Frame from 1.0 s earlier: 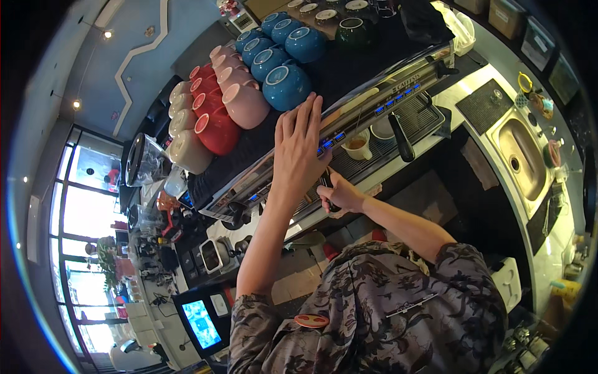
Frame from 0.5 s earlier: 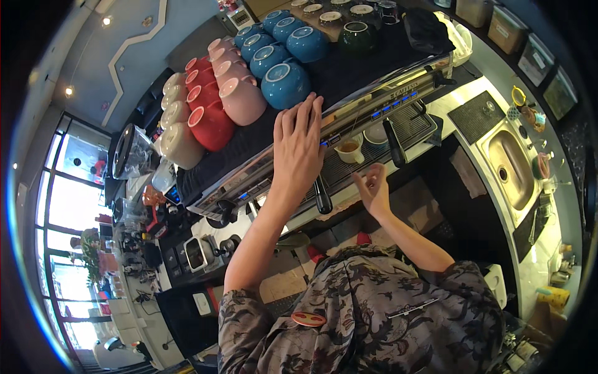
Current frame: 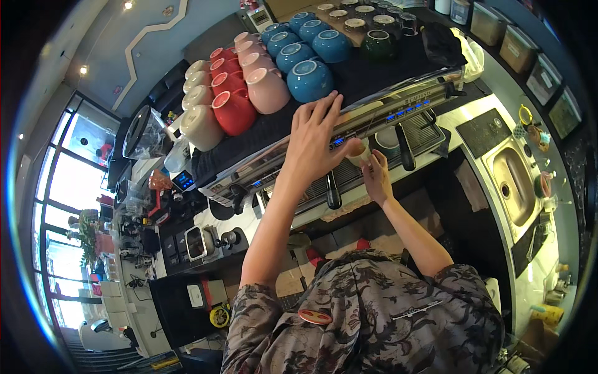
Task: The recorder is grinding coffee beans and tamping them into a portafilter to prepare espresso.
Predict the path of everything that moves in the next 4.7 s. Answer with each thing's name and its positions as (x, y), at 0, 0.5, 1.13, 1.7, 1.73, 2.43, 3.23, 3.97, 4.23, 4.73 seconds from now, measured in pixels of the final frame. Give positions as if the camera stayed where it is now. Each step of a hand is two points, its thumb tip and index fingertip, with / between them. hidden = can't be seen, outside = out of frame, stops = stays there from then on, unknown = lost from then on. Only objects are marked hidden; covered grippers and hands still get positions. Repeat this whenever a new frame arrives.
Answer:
small cream espresso cup: (356, 151) hidden hidden hidden hidden hidden hidden (333, 164) stops
left hand: (357, 141)/(341, 96) (360, 136)/(340, 97) (365, 135)/(342, 92) (367, 137)/(344, 92) (367, 136)/(344, 92) (366, 139)/(344, 94) (340, 129)/(339, 105) (316, 233)/(319, 234) (317, 249)/(317, 251) (317, 267)/(313, 269)
right hand: (364, 165)/(366, 156) (347, 172)/(343, 159) (362, 162)/(355, 155) (361, 178)/(365, 170) (361, 179)/(365, 171) (380, 201)/(386, 187) (370, 228)/(376, 222) (349, 179)/(352, 170) (349, 174)/(350, 169) (353, 171)/(353, 163)

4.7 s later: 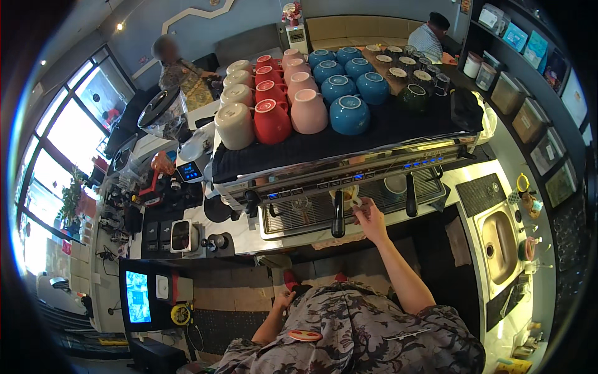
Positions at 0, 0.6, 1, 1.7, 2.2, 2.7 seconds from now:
right hand: (357, 208)/(359, 201) (359, 208)/(358, 203) (362, 217)/(366, 206) (363, 224)/(366, 215) (363, 208)/(364, 205) (360, 207)/(359, 202)

